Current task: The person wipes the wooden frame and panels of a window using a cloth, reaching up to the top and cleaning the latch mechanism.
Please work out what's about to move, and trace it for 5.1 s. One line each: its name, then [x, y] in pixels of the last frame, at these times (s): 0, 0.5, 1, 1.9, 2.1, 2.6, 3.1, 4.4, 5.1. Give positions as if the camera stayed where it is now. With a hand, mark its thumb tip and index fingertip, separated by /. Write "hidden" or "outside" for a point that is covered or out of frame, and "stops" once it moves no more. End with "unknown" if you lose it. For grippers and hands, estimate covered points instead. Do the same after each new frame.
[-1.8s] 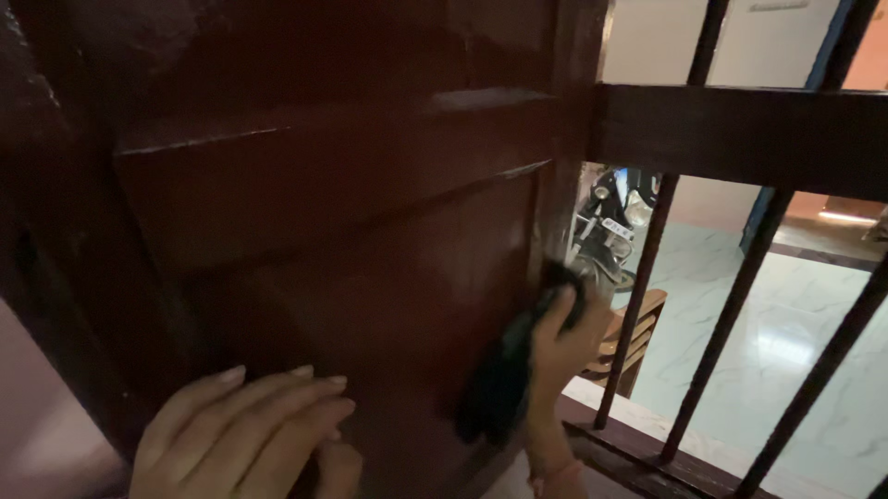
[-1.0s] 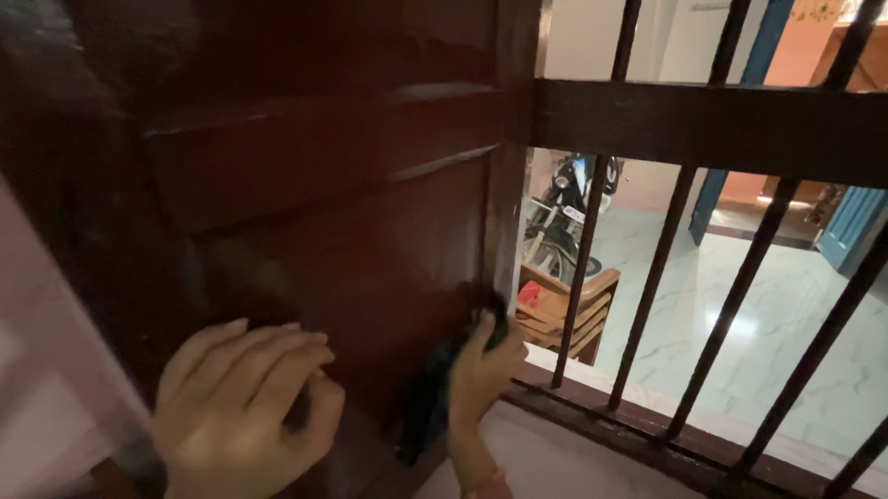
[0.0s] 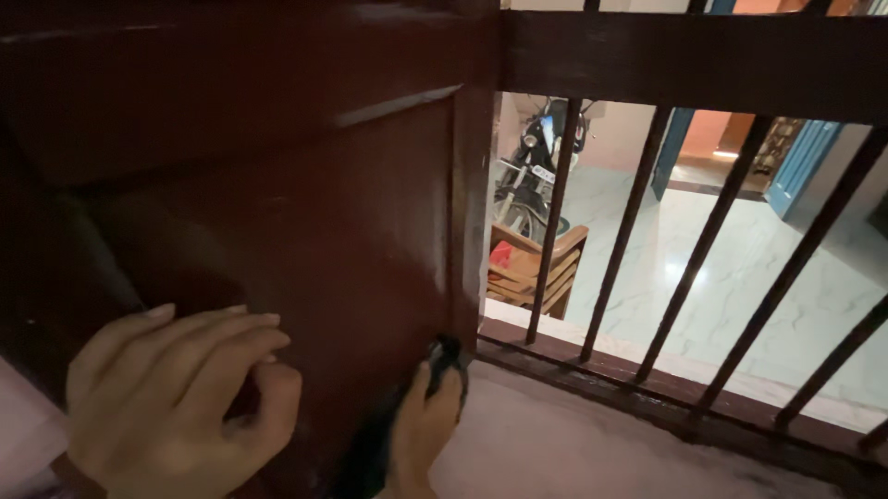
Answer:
dark checked cloth: [402, 416] [395, 413] [354, 407] [406, 409] [361, 433] [335, 346] [53, 352] outside outside
brown wooden window shutter: [271, 139] [271, 139] [271, 139] [235, 116] [243, 100] [282, 106] [290, 111] [339, 100] [342, 102]
left hand: [266, 341]/[271, 340] [257, 359]/[267, 364] [194, 445]/[215, 422] [85, 483]/[56, 483] [114, 490]/[90, 478] [131, 484]/[104, 466] [101, 492]/[83, 467] [69, 455]/[162, 431] outside/[139, 417]
right hand: [428, 366]/[445, 363] [443, 355]/[447, 347] [371, 396]/[405, 381] [434, 373]/[445, 360] [374, 391]/[395, 365] [363, 291]/[402, 260] outside outside outside

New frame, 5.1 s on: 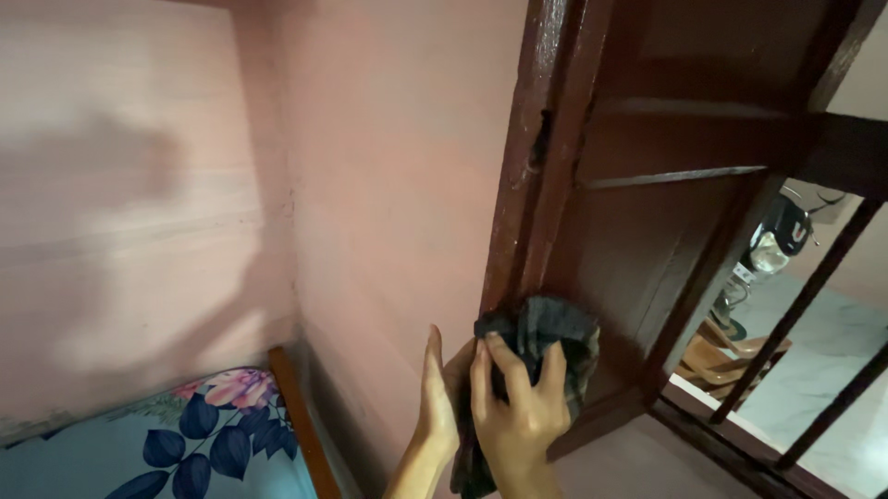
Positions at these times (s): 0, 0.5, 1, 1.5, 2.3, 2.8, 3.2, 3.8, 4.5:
dark checked cloth: [534, 353] [517, 419] [525, 417] [576, 369] [523, 467] [516, 440] [472, 466] [439, 421] [428, 437]
left hand: [430, 332]/[498, 326] [435, 340]/[491, 336] [437, 353]/[493, 353] [472, 325]/[514, 314] [462, 413]/[465, 388] [540, 459]/[496, 410] outside/[463, 452] [424, 399]/[442, 400] [405, 409]/[426, 401]
right hand: [480, 344]/[496, 338] [472, 420]/[485, 414] [482, 414]/[497, 406] [521, 356]/[531, 349] [504, 474]/[517, 434] [550, 400]/[545, 382] [529, 418]/[520, 405] [458, 464]/[457, 444] [498, 430]/[482, 434]

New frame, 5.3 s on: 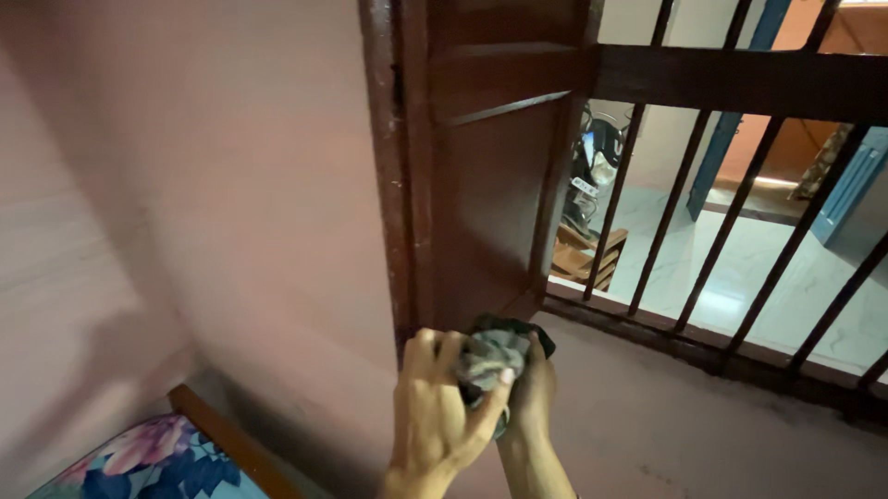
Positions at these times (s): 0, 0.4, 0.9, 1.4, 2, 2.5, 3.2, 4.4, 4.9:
dark checked cloth: [495, 360] [543, 302] [517, 330] [514, 345] [504, 334] [526, 310] [454, 379] [446, 398] [457, 393]
brown wooden window shutter: [493, 104] [493, 104] [493, 104] [502, 111] [491, 96] [487, 97] [482, 115] [492, 117] [473, 122]
left hand: [495, 380]/[464, 352] [528, 316]/[533, 284] [534, 261]/[536, 241] [473, 259]/[464, 239] [457, 253]/[402, 219] [459, 250]/[395, 218] [448, 253]/[394, 224] [445, 260]/[386, 235] [445, 266]/[392, 238]
right hand: [533, 338]/[503, 338] [555, 313]/[534, 299] [533, 298]/[547, 294] [537, 312]/[536, 318] [528, 292]/[529, 292] [550, 276]/[555, 273] [477, 350]/[479, 354] [445, 397]/[459, 387] [450, 380]/[460, 379]

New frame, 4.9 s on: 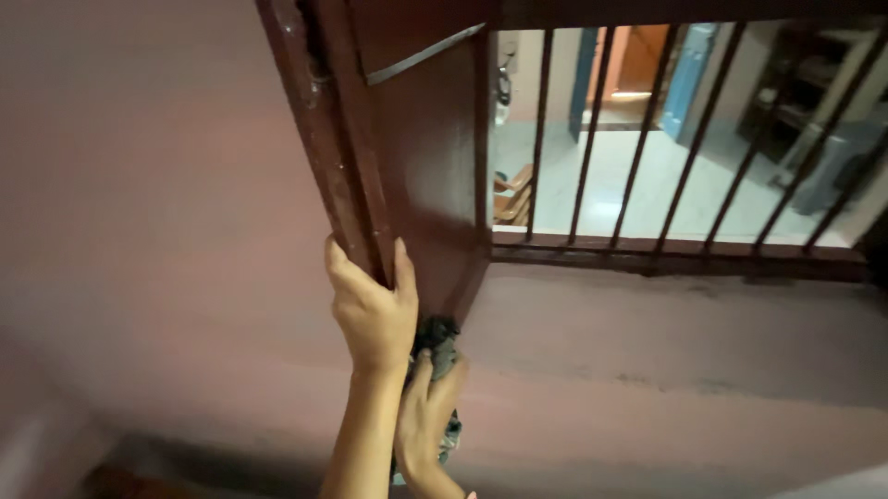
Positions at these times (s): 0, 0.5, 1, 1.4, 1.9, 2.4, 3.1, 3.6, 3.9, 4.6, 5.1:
dark checked cloth: [437, 363] [434, 329] [423, 255] [410, 364] [405, 380] [402, 475] [398, 410] [381, 449] [388, 480] [385, 447] [401, 455]
brown wooden window shutter: [402, 83] [402, 88] [418, 78] [370, 102] [366, 137] [354, 204] stops
left hand: [401, 245]/[337, 231] [396, 258]/[348, 220] [335, 248]/[380, 230] [335, 357]/[368, 354] [356, 390]/[363, 407] [383, 448]/[400, 465] [388, 405]/[362, 407] [369, 445]/[359, 457] [391, 452]/[362, 459] [384, 427]/[361, 434] [399, 433]/[376, 447]
right hand: [428, 354]/[436, 349] [418, 312]/[441, 285] [397, 234]/[441, 203] [384, 360]/[416, 339] [391, 368]/[413, 354] [444, 409]/[417, 411] [414, 399]/[436, 352] [389, 450]/[383, 416] [409, 450]/[404, 428] [394, 430]/[400, 398] [405, 430]/[414, 406]

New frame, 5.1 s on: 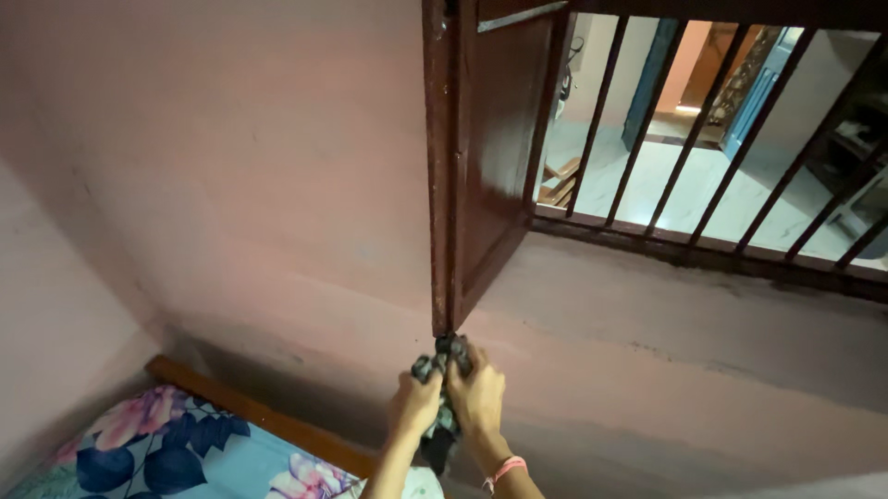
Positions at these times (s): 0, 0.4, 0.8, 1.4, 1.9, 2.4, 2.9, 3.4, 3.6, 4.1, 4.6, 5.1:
dark checked cloth: [441, 385] [451, 338] [445, 397] [443, 366] [464, 382] [488, 340] [495, 313] [520, 272] [518, 252] [531, 201] [539, 216] [531, 260]
left hand: [439, 369]/[415, 381] [449, 325]/[422, 331] [441, 375]/[424, 386] [439, 346]/[417, 350] [467, 360]/[443, 362] [491, 338]/[468, 319] [511, 315]/[481, 298] [522, 290]/[522, 263] [526, 268]/[530, 245] [530, 216]/[536, 197] [529, 233]/[539, 205] [524, 276]/[532, 261]
right hand: [452, 359]/[461, 341] [468, 315]/[474, 291] [456, 361]/[460, 345] [457, 338]/[465, 319] [481, 350]/[494, 340] [522, 325]/[521, 326] [512, 307]/[501, 294] [512, 271]/[511, 266] [518, 257]/[518, 249] [531, 200]/[536, 201] [533, 217]/[537, 221] [532, 256]/[535, 263]

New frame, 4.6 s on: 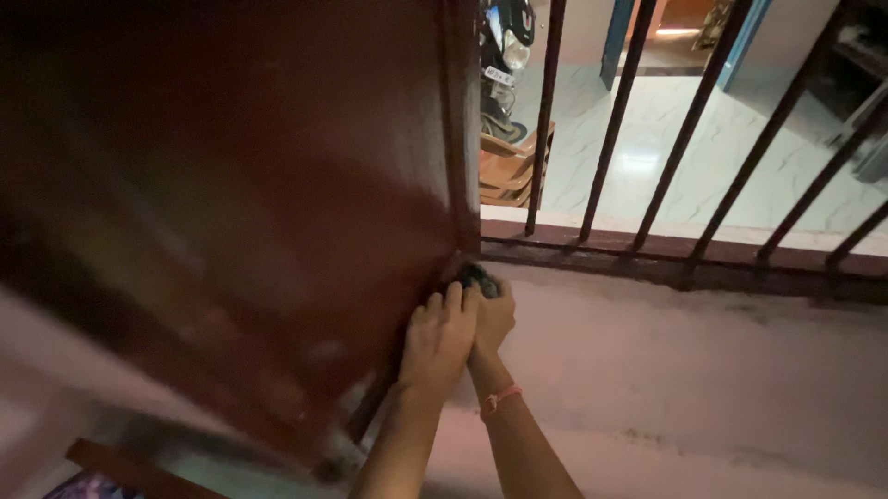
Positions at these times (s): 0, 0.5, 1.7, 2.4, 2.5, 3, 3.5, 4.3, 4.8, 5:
dark checked cloth: [475, 284] [458, 355] [454, 375] [440, 391] [445, 378] [428, 381] [434, 389] [476, 277] [479, 255] [479, 272]
left hand: [457, 318]/[466, 283] [443, 391]/[451, 372] [410, 377]/[425, 362] [438, 408]/[418, 349] [435, 398]/[422, 352] [437, 422]/[430, 398] [423, 434]/[416, 387] [466, 320]/[464, 279] [477, 287]/[471, 258] [472, 305]/[465, 273]
right hand: [471, 279]/[481, 278] [464, 343]/[473, 342] [498, 336]/[475, 334] [464, 376]/[436, 365] [455, 381]/[452, 360] [410, 405]/[445, 374] [418, 403]/[441, 374] [463, 285]/[476, 272] [470, 265]/[481, 253] [466, 279]/[476, 263]

